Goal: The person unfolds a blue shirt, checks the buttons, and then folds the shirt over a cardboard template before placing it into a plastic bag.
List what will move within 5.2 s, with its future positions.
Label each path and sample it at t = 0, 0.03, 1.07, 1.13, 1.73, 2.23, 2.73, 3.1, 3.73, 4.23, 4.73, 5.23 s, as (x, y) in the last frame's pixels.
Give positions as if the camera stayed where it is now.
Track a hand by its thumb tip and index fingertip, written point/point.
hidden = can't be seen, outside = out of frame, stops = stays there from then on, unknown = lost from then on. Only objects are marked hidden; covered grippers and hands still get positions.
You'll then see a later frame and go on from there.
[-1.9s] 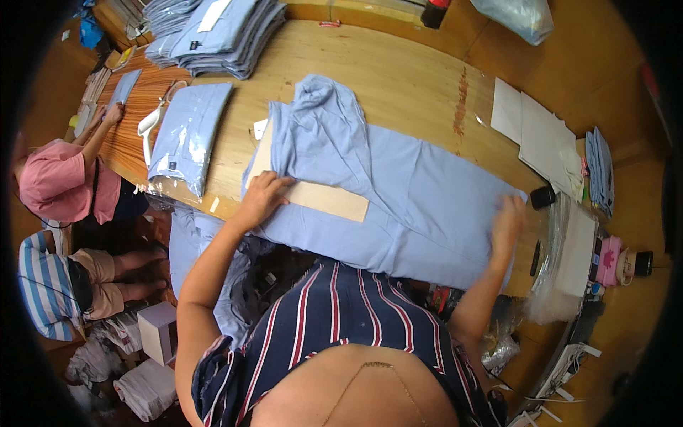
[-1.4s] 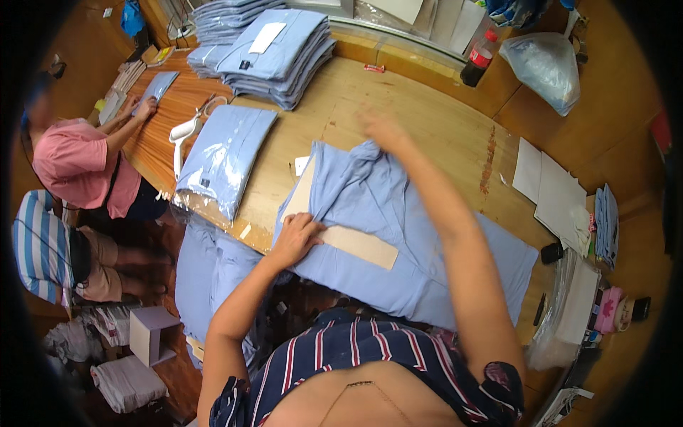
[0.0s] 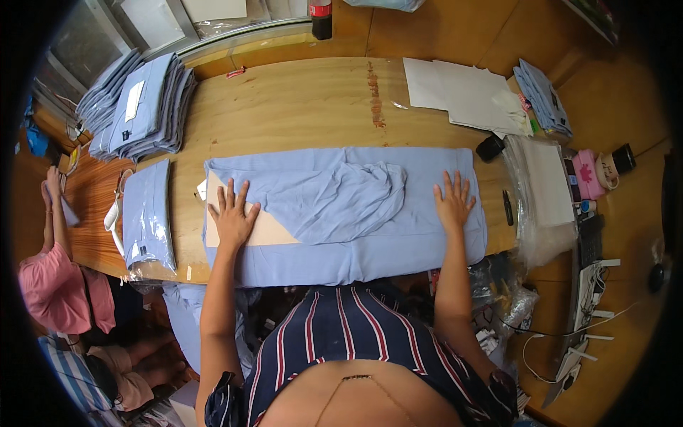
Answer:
light blue shirt: (347, 213) (348, 210) (369, 233) (367, 235) (353, 217) (338, 208) (328, 209) (323, 216) (349, 215) (358, 214) (339, 212) (327, 210)
cardboard template: (254, 222) (254, 218) (217, 224) stops
left hand: (258, 203)/(246, 182) (257, 200)/(245, 178) (217, 339)/(207, 298) (201, 307)/(192, 270) (361, 217)/(362, 190) (240, 257)/(230, 243) (237, 256)/(225, 247) (233, 259)/(213, 233) (224, 263)/(221, 229) (227, 266)/(233, 238) (263, 230)/(259, 206) (402, 241)/(403, 208)
right hand: (436, 186)/(447, 171) (435, 181)/(446, 167) (525, 253)/(532, 240) (531, 231)/(529, 219) (440, 187)/(453, 167) (281, 249)/(259, 250) (321, 91)/(336, 83) (274, 100)/(273, 83) (444, 196)/(443, 198) (454, 214)/(452, 186) (441, 215)/(457, 198) (452, 215)/(461, 210)

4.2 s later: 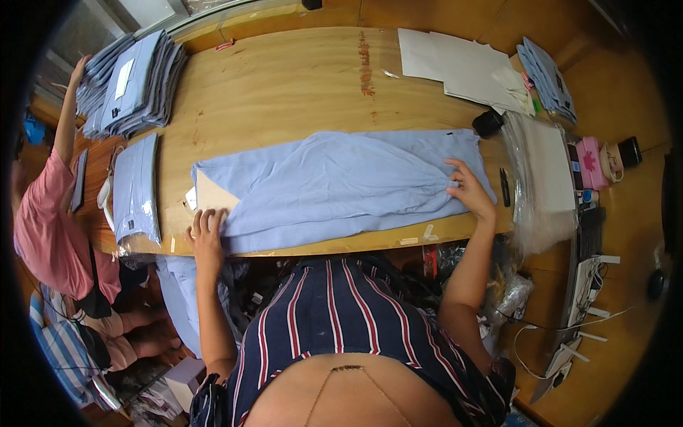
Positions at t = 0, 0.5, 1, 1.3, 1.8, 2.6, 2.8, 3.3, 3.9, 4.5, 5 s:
light blue shirt: (341, 187) (323, 185) (312, 183) (273, 185) (268, 187) (270, 189) (270, 187) (327, 195) (339, 193) (340, 190) (336, 135)
cardboard template: (213, 194) (213, 194) (213, 194) (213, 194) (213, 194) (213, 194) (213, 194) (266, 187) hidden hidden hidden
left hand: (210, 240)/(216, 212) (246, 203)/(242, 179) (388, 217)/(389, 183) (301, 146)/(323, 152) (309, 182)/(302, 151) (362, 229)/(365, 200) (360, 210)/(358, 192) (283, 230)/(279, 222) (283, 160)/(272, 166) (282, 152)/(266, 151) (278, 175)/(279, 167)
right hand: (446, 192)/(445, 162) (432, 192)/(450, 175) (444, 193)/(454, 188) (342, 196)/(333, 179) (368, 221)/(354, 204) (378, 154)/(352, 140) (394, 161)/(370, 150) (305, 135)/(307, 130) (351, 124)/(359, 118) (349, 121)/(359, 112) (406, 172)/(398, 163)

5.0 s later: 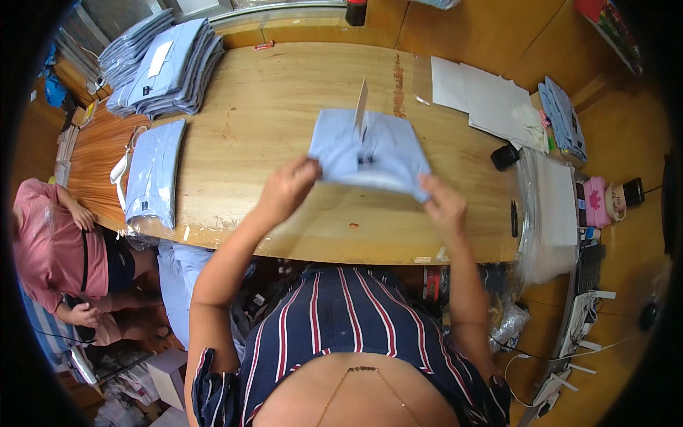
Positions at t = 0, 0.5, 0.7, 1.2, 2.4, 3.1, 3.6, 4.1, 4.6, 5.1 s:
light blue shirt: (368, 152) (364, 196) (364, 197) (365, 197) (364, 186) (365, 186) (365, 193) (365, 188) (235, 161) (156, 64)
left hand: (310, 181)/(314, 174) (321, 261)/(329, 250) (345, 251)/(356, 230) (339, 179)/(342, 167) (381, 240)/(393, 214) (374, 240)/(386, 214) (313, 213)/(288, 187) (336, 231)/(323, 224) (208, 206)/(197, 189) (131, 94)/(129, 86)
right hand: (430, 194)/(424, 185) (412, 221)/(407, 213) (366, 173)/(376, 148) (386, 152)/(379, 144) (429, 168)/(425, 162) (468, 183)/(467, 172) (454, 223)/(447, 220) (409, 210)/(403, 197) (283, 176)/(284, 158) (180, 90)/(193, 66)

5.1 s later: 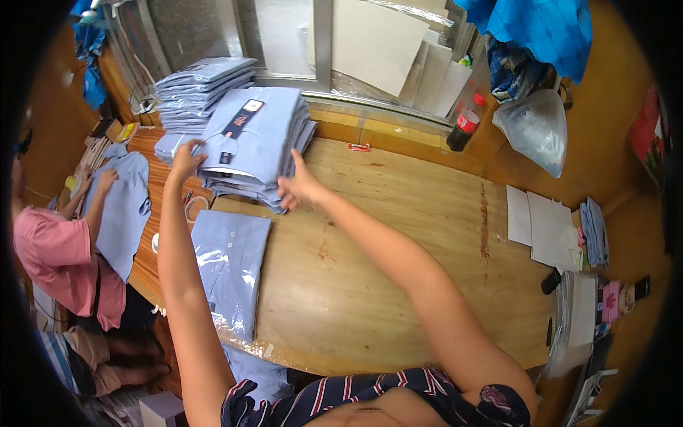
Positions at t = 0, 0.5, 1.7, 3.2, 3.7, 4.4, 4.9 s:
light blue shirt: (248, 133) (258, 125) hidden (285, 185) stops
light blue shirt: hidden outside hidden outside outside (464, 334) (453, 311)
left hand: (202, 153)/(200, 140) (243, 103)/(246, 92) outside outside outside/(277, 425) (386, 259)/(387, 252) (385, 331)/(385, 318)
right hand: (280, 183)/(294, 154) (484, 348)/(497, 338) outside outside (526, 416)/(526, 415) (555, 306)/(568, 295) (541, 322)/(545, 317)

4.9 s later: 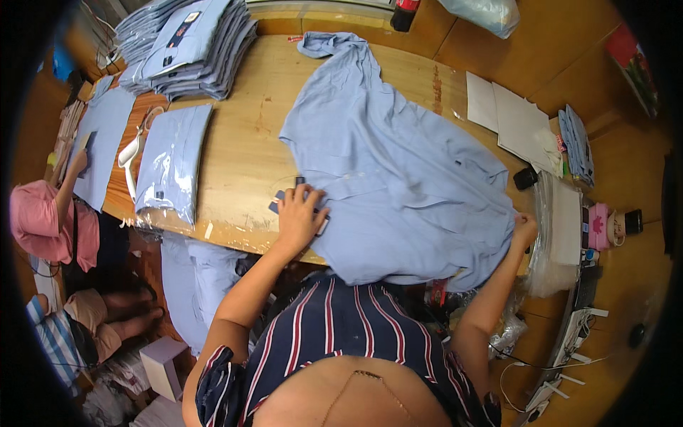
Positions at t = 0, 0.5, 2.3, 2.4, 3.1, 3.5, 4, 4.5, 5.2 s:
black thread snips: (527, 236) (527, 236) (370, 191) (369, 192) (362, 191) (410, 173) (533, 209) (528, 233) (528, 233)
left hand: (322, 208)/(319, 192) (339, 200)/(334, 188) (345, 177)/(344, 178) (345, 177)/(344, 178) (338, 181)/(336, 181) (322, 248)/(324, 250) (324, 208)/(320, 202) (343, 215)/(336, 208) (365, 199)/(366, 190)
right hand: (512, 217)/(517, 212) (490, 207)/(493, 202) (365, 200)/(369, 191) (364, 200)/(368, 190) (358, 201)/(359, 192) (401, 177)/(405, 169) (527, 205)/(533, 202) (354, 207)/(346, 197) (380, 196)/(381, 188)

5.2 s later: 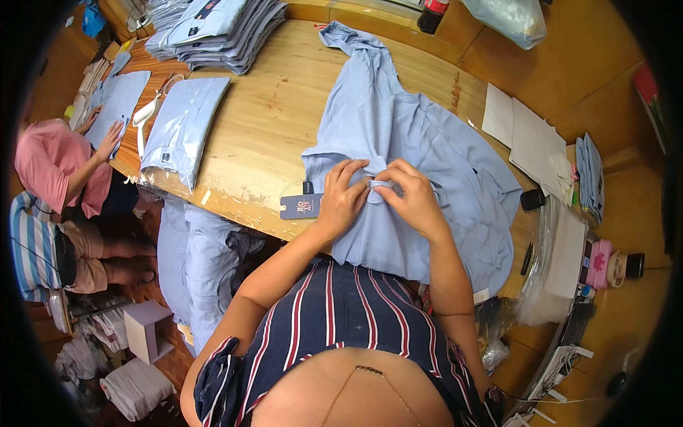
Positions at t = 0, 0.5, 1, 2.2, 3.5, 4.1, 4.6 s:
light blue shirt: (411, 176) (411, 181) (411, 184) (392, 202) hidden (432, 62) outside
left hand: (366, 190)/(368, 181) (340, 189)/(334, 182) (342, 189)/(337, 168) (320, 93)/(315, 99) unknown
right hand: (379, 189)/(381, 180) (381, 192)/(384, 182) (392, 192)/(398, 183) (520, 206)/(521, 211) unknown

